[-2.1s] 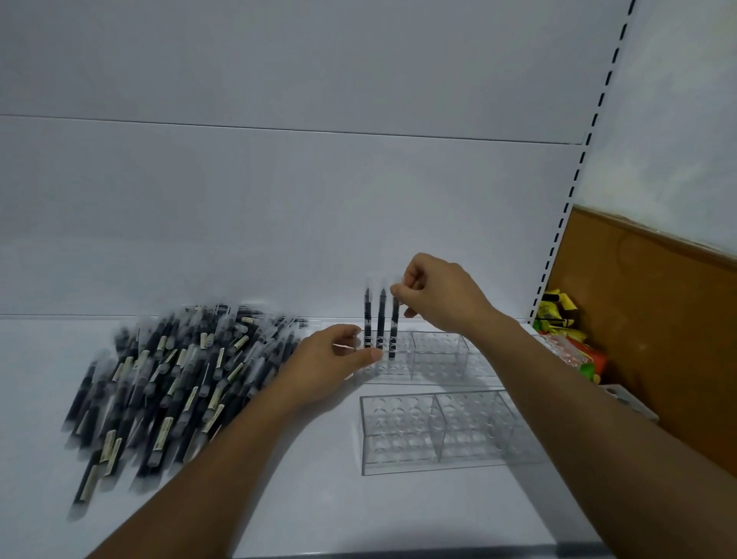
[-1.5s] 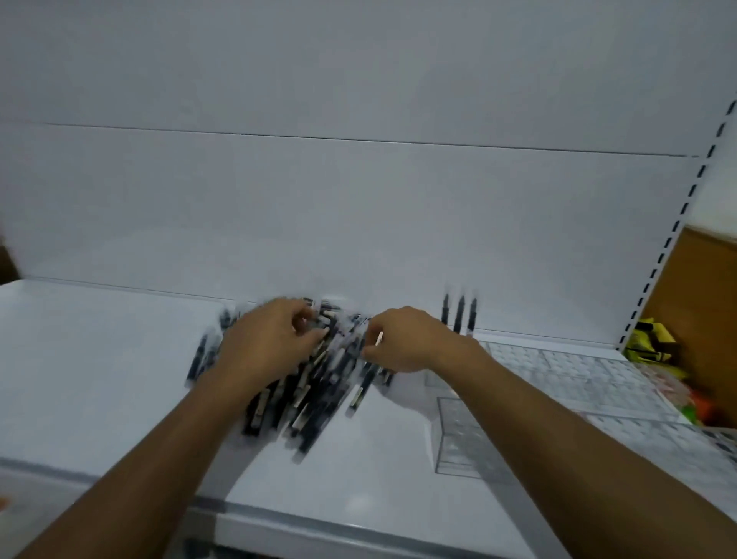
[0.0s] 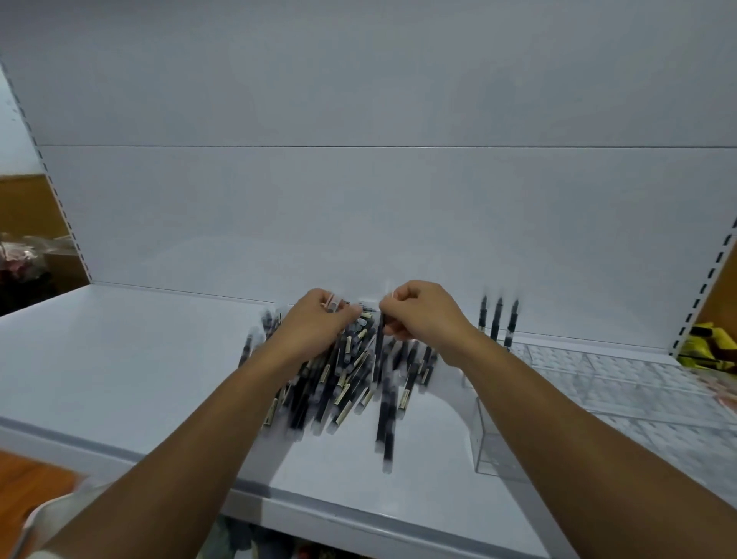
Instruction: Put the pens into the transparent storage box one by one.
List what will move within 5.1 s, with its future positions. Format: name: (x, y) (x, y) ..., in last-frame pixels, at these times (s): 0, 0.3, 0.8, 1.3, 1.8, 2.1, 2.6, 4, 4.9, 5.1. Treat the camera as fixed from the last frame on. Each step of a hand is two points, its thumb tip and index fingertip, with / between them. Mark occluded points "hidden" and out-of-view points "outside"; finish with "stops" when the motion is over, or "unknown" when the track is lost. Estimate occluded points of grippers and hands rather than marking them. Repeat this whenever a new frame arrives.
black pen with clear cap: (379, 343) (400, 335) (466, 312) (576, 295) (537, 297) (525, 328) stops
black pen with clear cap: hidden hidden (383, 283) (493, 265) (504, 286) (504, 294) (510, 298) (533, 336) stops
black pen with clear cap: hidden hidden (357, 286) (459, 289) (457, 312) (459, 316) (464, 319) (479, 325) (581, 304) (573, 313)
left hand: (359, 301)/(343, 307) (369, 334)/(347, 307) (379, 296)/(374, 290) (490, 292)/(484, 290) (491, 316)/(481, 315) (491, 322)/(484, 319) (497, 327)/(490, 320) (491, 328)/(498, 327) (507, 354)/(470, 317) (507, 353)/(476, 324)
right hand: (381, 303)/(387, 308) (402, 295)/(406, 294) (470, 277)/(475, 281) (584, 269)/(596, 273) (539, 276)/(551, 277) (519, 310)/(534, 310) (508, 287)/(510, 302) (523, 312)/(530, 323) (619, 255)/(620, 259) (594, 269)/(599, 274)

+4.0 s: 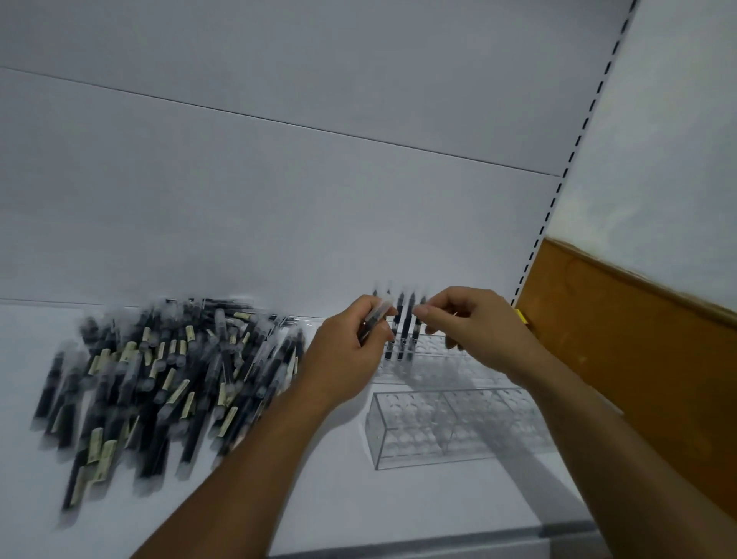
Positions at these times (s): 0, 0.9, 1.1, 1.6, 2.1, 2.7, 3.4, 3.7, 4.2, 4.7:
black pen with clear cap: (374, 319) (456, 294) (450, 303) (434, 323) stops
black pen with clear cap: hidden hidden hidden hidden hidden (283, 437) (257, 404) (255, 406) (254, 410) (257, 397)
left hand: (386, 321)/(392, 320) (398, 345)/(359, 311) (398, 345)/(365, 318) (395, 340)/(364, 313) (222, 333)/(212, 318) (180, 372)/(170, 342) (145, 346)/(124, 359) (117, 381)/(111, 376) (164, 381)/(107, 402) (150, 351)/(124, 376)
right hand: (416, 304)/(420, 314) (484, 252)/(484, 255) (466, 263)/(468, 268) (441, 297)/(450, 300) (283, 373)/(297, 373) (259, 416)/(267, 426) (250, 419)/(252, 383) (247, 423)/(247, 389) (245, 425)/(245, 399) (247, 415)/(247, 389)

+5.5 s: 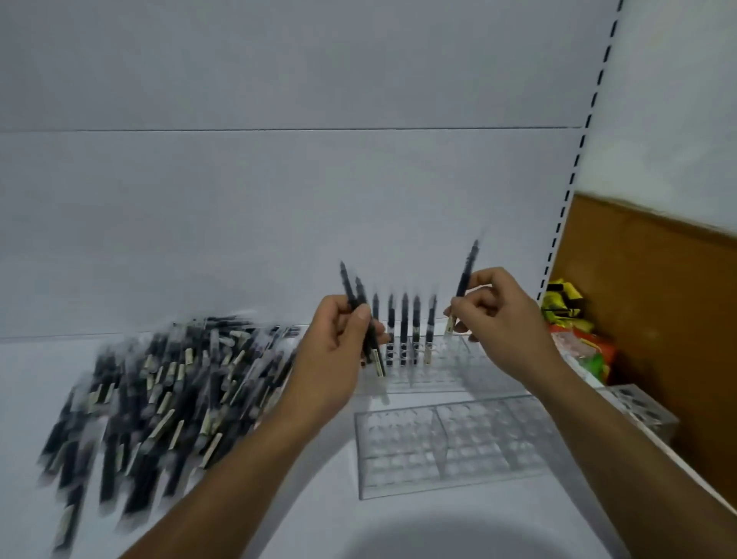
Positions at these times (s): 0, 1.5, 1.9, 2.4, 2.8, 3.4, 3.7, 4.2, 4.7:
black pen with clear cap: (465, 280) (443, 322) (404, 308) stops
black pen with clear cap: (351, 297) (377, 307) (362, 293) (372, 282) (374, 287) (380, 293) (433, 273) (422, 305) (417, 304)
black pen with clear cap: (368, 323) (385, 335) (360, 319) (378, 313) (378, 297) (380, 326) (376, 295) (380, 293) (388, 294)
left hand: (361, 306)/(369, 313) (384, 317)/(389, 324) (368, 305)/(369, 314) (379, 293)/(379, 304) (379, 301)/(377, 312) (385, 302)/(386, 310) (378, 302)/(383, 307) (382, 305)/(387, 308) (388, 311)/(393, 314)
right hand: (451, 297)/(463, 289) (437, 349)/(441, 322) (427, 346)/(422, 313) (414, 338)/(412, 299) (410, 303)/(412, 288) (385, 292)/(387, 299) (436, 246)/(439, 252) (414, 294)/(423, 298) (384, 294)/(389, 301)

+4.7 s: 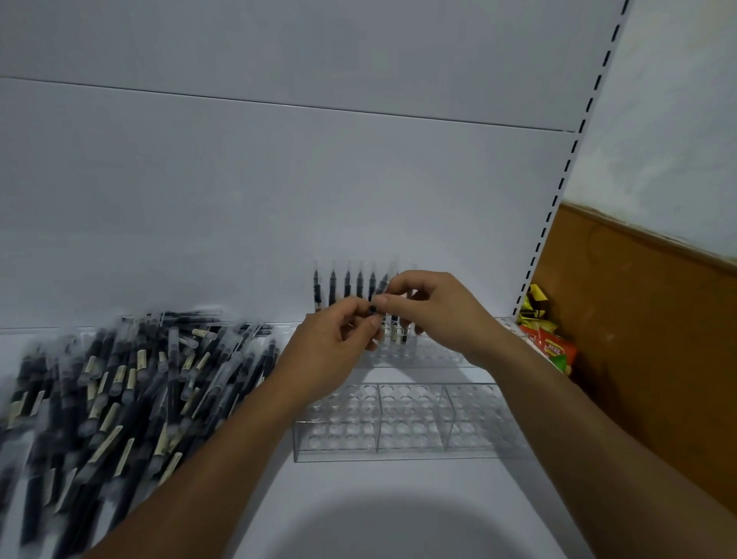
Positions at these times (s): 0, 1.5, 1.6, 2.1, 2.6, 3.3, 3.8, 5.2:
black pen with clear cap: (378, 295) hidden (422, 307) stops
black pen with clear cap: hidden hidden hidden hidden hidden hidden (154, 363) (281, 298)
left hand: (378, 314)/(382, 317) (332, 320)/(330, 306) (261, 328)/(260, 316) (63, 395)/(39, 382) (12, 427)/outside (7, 433)/outside (30, 433)/outside (181, 298)/(196, 310)
right hand: (375, 295)/(379, 303) (354, 304)/(361, 309) (297, 322)/(306, 327) (168, 366)/(193, 341) (160, 361)/(172, 361) (209, 358)/(208, 376) (212, 368)/(220, 373) (295, 320)/(298, 310)

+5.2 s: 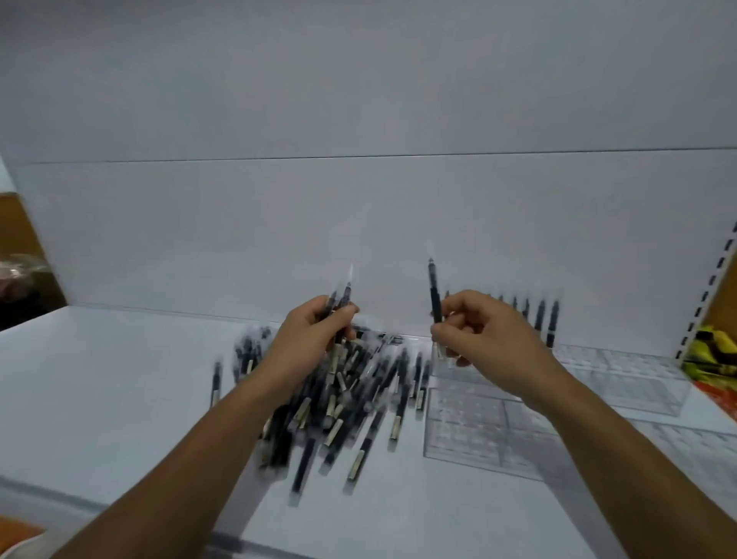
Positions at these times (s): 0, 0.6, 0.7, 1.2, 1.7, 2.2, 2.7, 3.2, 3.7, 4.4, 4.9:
black pen with clear cap: (435, 300) (607, 293) (596, 296) (567, 334) stops
black pen with clear cap: (344, 302) (529, 314) (530, 312) (533, 318) (539, 320) (603, 303) (579, 337) stops
black pen with clear cap: (329, 305) (515, 321) (516, 320) (519, 327) (524, 329) (530, 324) (530, 326) (556, 315) (608, 314) (595, 337) (595, 338)
left hand: (350, 302)/(357, 312) (544, 313)/(545, 325) (544, 317)/(546, 326) (549, 320)/(549, 329) (549, 326)/(554, 334) (553, 322)/(546, 333) (554, 328)/(545, 336) (563, 348)/(556, 334) (565, 367)/(558, 345) (558, 359)/(552, 334) (294, 357)/(286, 336)
right hand: (432, 327)/(434, 318) (598, 298)/(599, 298) (588, 300)/(586, 299) (556, 335)/(577, 341) (548, 306)/(543, 316) (616, 274)/(620, 283) (582, 321)/(595, 332) (591, 288)/(586, 296) (617, 278)/(625, 287) (578, 329)/(594, 338) (347, 364)/(353, 349)

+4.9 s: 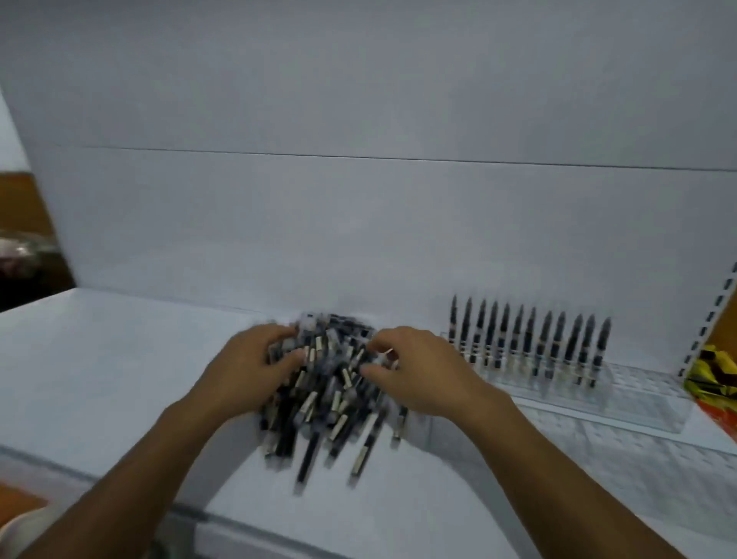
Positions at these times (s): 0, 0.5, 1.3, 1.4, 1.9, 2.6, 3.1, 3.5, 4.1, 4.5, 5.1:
black pen with clear cap: hidden hidden (331, 366) (328, 367) (331, 363) (343, 330) (599, 322) (661, 322) (641, 323) (620, 353) (627, 367)
black pen with clear cap: hidden hidden (209, 399) (198, 403) (243, 363) (278, 315) (530, 288) (572, 309) (587, 318) (588, 320) (603, 325)
black pen with clear cap: hidden hidden (249, 381) (249, 381) (246, 385) (282, 322) (515, 298) (558, 317) (571, 327) (572, 328) (580, 333)
left hand: (305, 351)/(297, 330) (263, 387)/(264, 361) (214, 392)/(214, 378) (208, 388)/(202, 386) (254, 381)/(241, 364) (280, 320)/(289, 323) (518, 307)/(528, 303) (563, 326)/(576, 318) (574, 337)/(585, 325) (576, 338)/(588, 325) (583, 339)/(597, 336)
right hand: (357, 362)/(363, 347) (326, 381)/(326, 370) (328, 375)/(332, 357) (328, 379)/(327, 361) (324, 376)/(325, 387) (334, 353)/(336, 338) (590, 334)/(586, 335) (651, 326)/(652, 329) (632, 324)/(635, 330) (611, 352)/(620, 359) (608, 320)/(596, 325)

